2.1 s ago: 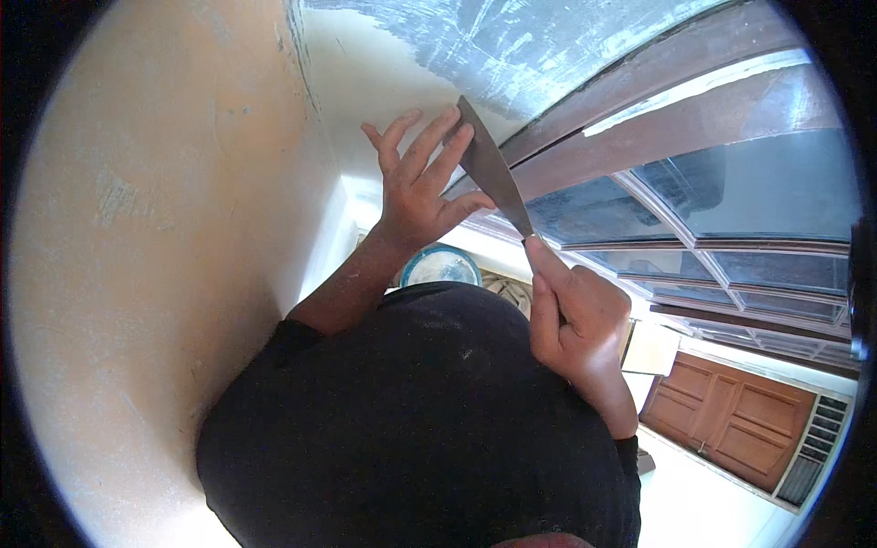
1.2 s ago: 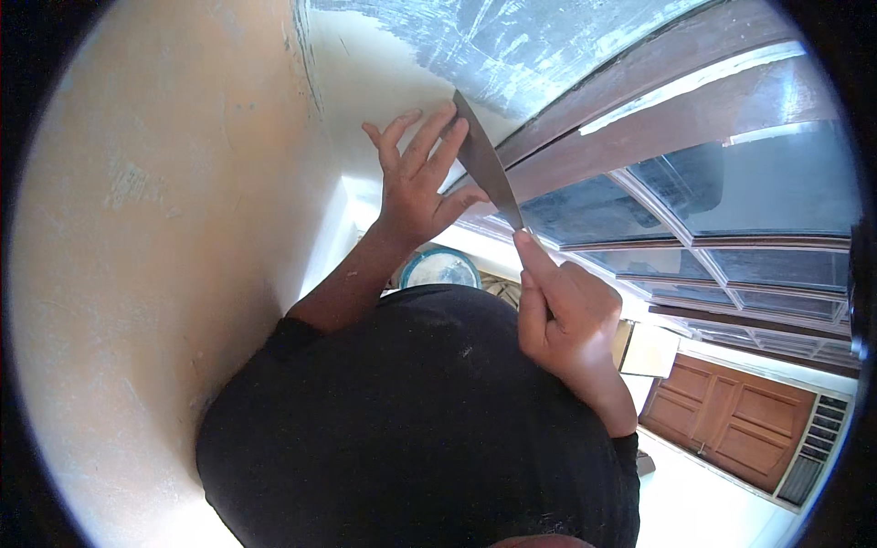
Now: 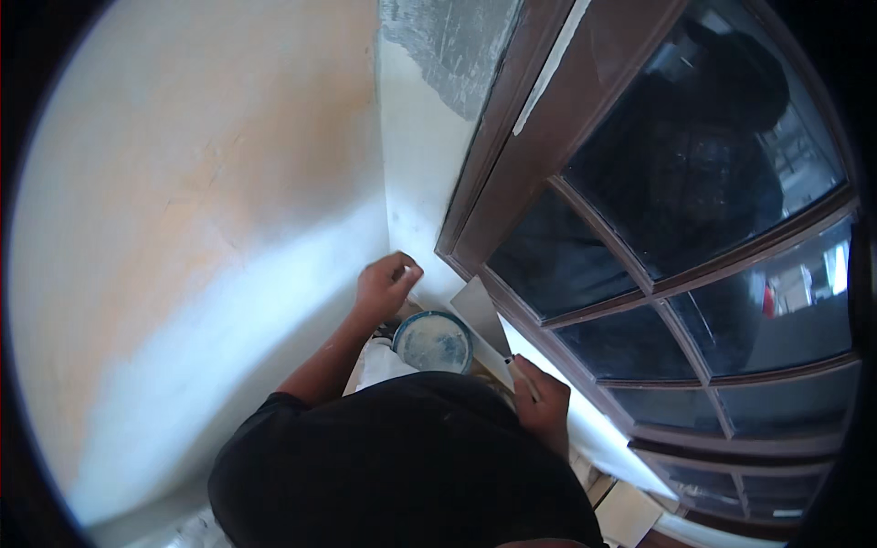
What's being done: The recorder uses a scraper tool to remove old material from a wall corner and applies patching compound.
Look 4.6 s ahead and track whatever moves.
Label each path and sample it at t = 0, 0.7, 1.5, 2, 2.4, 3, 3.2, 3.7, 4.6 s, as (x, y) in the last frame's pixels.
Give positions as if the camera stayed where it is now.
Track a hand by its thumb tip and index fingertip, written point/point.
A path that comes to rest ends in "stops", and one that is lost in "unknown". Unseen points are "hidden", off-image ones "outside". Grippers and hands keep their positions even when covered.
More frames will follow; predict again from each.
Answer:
metal scraper with pale handle: (488, 329) (443, 378) (403, 297) (401, 222) (442, 385) (456, 291) (449, 227) (455, 179) (455, 182)
left hand: (422, 274)/(417, 265) (392, 320)/(403, 333) (291, 427)/(283, 406) (306, 413)/(298, 393) (387, 380)/(382, 353) (454, 245)/(457, 228) (445, 188)/(444, 167) (440, 196)/(456, 158) (437, 191)/(462, 158)
right hand: (518, 382)/(519, 360) (483, 411)/(486, 389) (432, 327)/(437, 318) (443, 261)/(456, 246) (469, 393)/(477, 384) (471, 336)/(484, 308) (465, 284)/(478, 250) (453, 245)/(461, 206) (454, 247)/(458, 213)

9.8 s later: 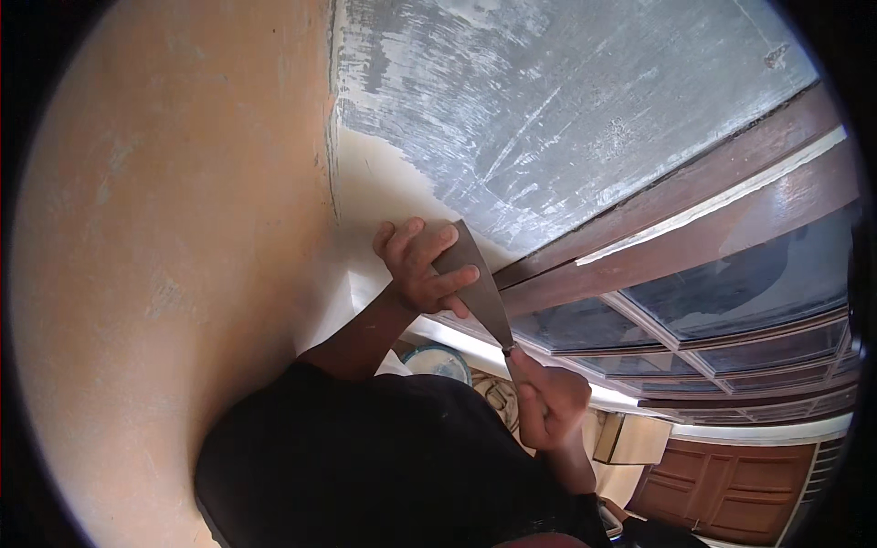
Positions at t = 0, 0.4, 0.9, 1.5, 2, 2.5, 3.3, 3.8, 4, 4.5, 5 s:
metal scraper with pale handle: (489, 307) (488, 309) (485, 308) (489, 307) (497, 327) (529, 391) (519, 443) (466, 454) (446, 452) (451, 412) (525, 382)
left hand: (457, 318)/(474, 265) (460, 320)/(477, 269) (458, 322)/(475, 268) (457, 319)/(472, 266) (477, 329)/(474, 277) (499, 358)/(487, 327) (485, 446)/(488, 444) (421, 469)/(405, 445) (394, 454)/(389, 437) (418, 447)/(375, 395) (415, 441)/(396, 404)
right hand: (511, 384)/(502, 354) (520, 386)/(510, 358) (528, 382)/(518, 353) (530, 376)/(520, 347) (527, 395)/(523, 367) (568, 421)/(563, 393) (545, 449)/(542, 432) (504, 471)/(512, 453) (490, 476)/(495, 458) (482, 448)/(484, 425) (542, 419)/(545, 398)

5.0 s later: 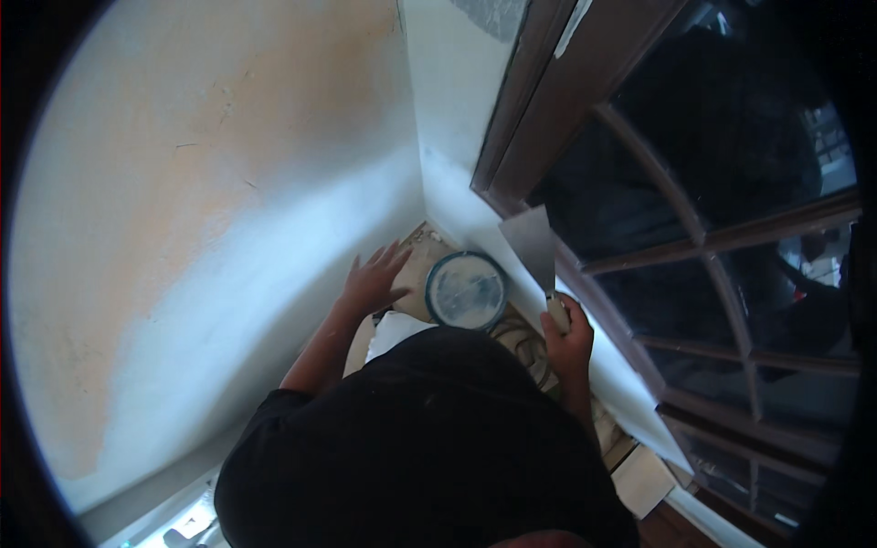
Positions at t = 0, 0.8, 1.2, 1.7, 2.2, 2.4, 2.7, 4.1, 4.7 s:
metal scraper with pale handle: (540, 263) (508, 145) (484, 110) (485, 111) (496, 116) (498, 113) (495, 110) (497, 101) (496, 99)
left hand: (414, 296)/(414, 248) (497, 187)/(503, 124) (468, 129)/(490, 92) (468, 135)/(488, 90) (476, 134)/(494, 88) (479, 133)/(495, 89) (479, 132)/(495, 88) (488, 127)/(498, 87) (494, 122)/(500, 90)
right hand: (543, 315)/(556, 295) (523, 209)/(531, 170) (488, 175)/(491, 130) (489, 173)/(495, 130) (494, 177)/(501, 134) (498, 176)/(505, 134) (499, 174)/(504, 129) (508, 167)/(508, 119) (512, 162)/(504, 110)

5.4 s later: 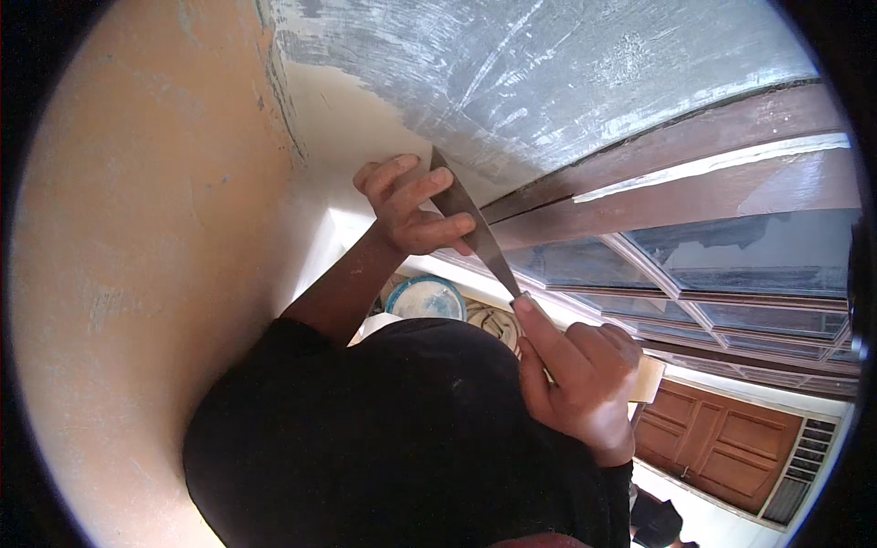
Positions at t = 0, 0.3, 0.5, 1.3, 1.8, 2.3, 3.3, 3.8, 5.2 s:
metal scraper with pale handle: (488, 248) (486, 254) (484, 253) (486, 261) (491, 257) (478, 256) (481, 258) (470, 250) (453, 235)
left hand: (472, 255)/(470, 222) (474, 257)/(473, 227) (471, 258)/(471, 227) (468, 265)/(470, 229) (475, 273)/(475, 229) (478, 262)/(475, 234) (475, 267)/(473, 233) (473, 268)/(465, 228) (454, 254)/(452, 216)
right hand: (536, 352)/(519, 301) (540, 358)/(525, 310) (537, 351)/(522, 307) (522, 353)/(512, 311) (530, 341)/(524, 305) (507, 343)/(504, 304) (509, 342)/(504, 303) (506, 337)/(503, 297) (500, 328)/(489, 284)

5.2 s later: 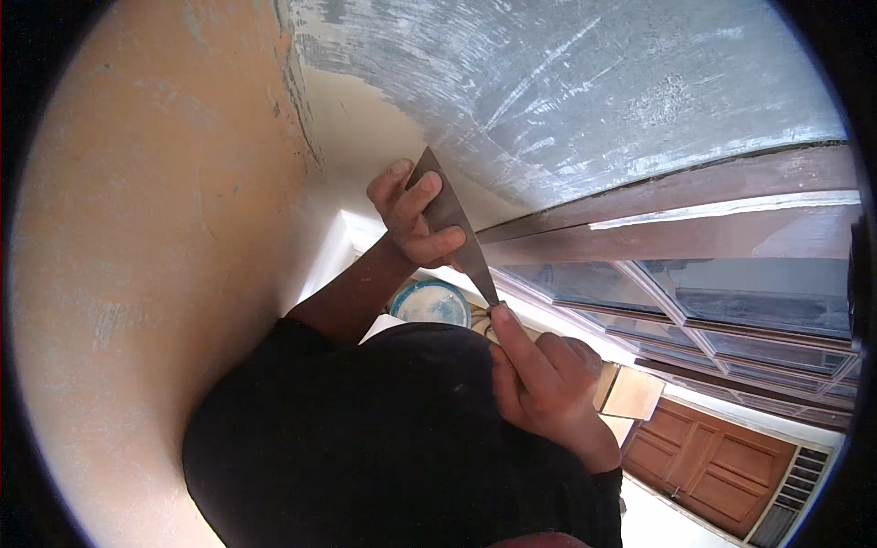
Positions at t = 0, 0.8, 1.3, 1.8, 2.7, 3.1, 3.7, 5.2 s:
metal scraper with pale handle: (470, 255) (465, 255) (474, 258) (494, 267) (446, 397) (402, 359) (346, 361) (470, 301)
left hand: (469, 273)/(470, 236) (466, 265)/(462, 226) (470, 261)/(464, 225) (473, 275)/(462, 240) (412, 380)/(408, 370) (379, 409)/(367, 382) (289, 477)/(273, 454) (471, 315)/(450, 265)
right hand: (509, 350)/(503, 308) (505, 351)/(497, 308) (504, 361)/(496, 312) (518, 345)/(536, 299) (487, 403)/(483, 380) (429, 390)/(432, 363) (338, 391)/(340, 375) (525, 356)/(513, 323)

